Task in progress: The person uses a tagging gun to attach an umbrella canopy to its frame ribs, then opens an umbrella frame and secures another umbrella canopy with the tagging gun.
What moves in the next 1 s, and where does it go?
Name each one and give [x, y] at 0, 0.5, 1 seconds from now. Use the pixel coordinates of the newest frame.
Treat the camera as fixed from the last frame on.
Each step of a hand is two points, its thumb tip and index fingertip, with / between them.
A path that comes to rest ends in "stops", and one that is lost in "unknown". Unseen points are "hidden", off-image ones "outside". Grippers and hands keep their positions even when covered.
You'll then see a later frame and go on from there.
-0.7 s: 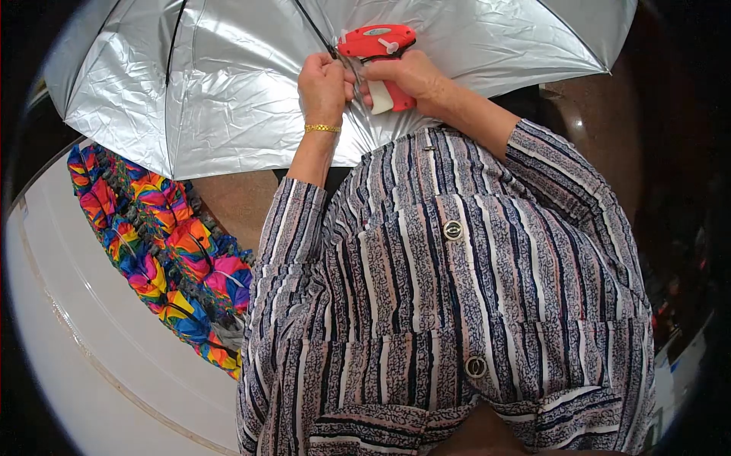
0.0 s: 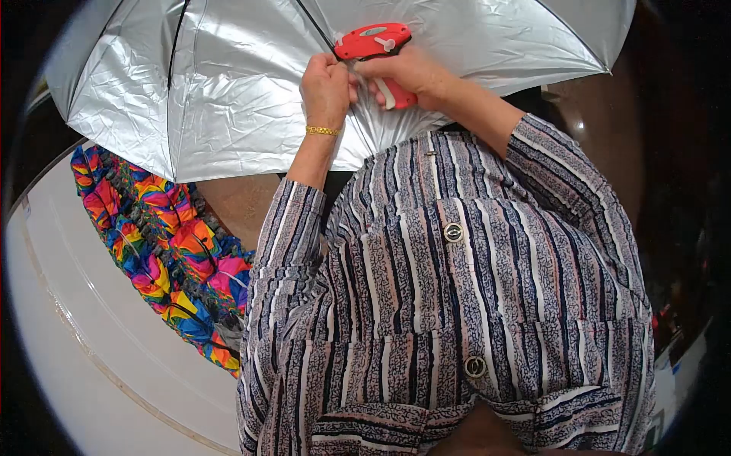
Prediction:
red tagging gun: [378, 58] [400, 61] outside
open silver-lined umbrella: [308, 54] [304, 18] [308, 11]
left hand: [342, 66]/[342, 62] [337, 72]/[337, 76] outside
right hand: [360, 72]/[364, 78] [373, 57]/[371, 61] outside

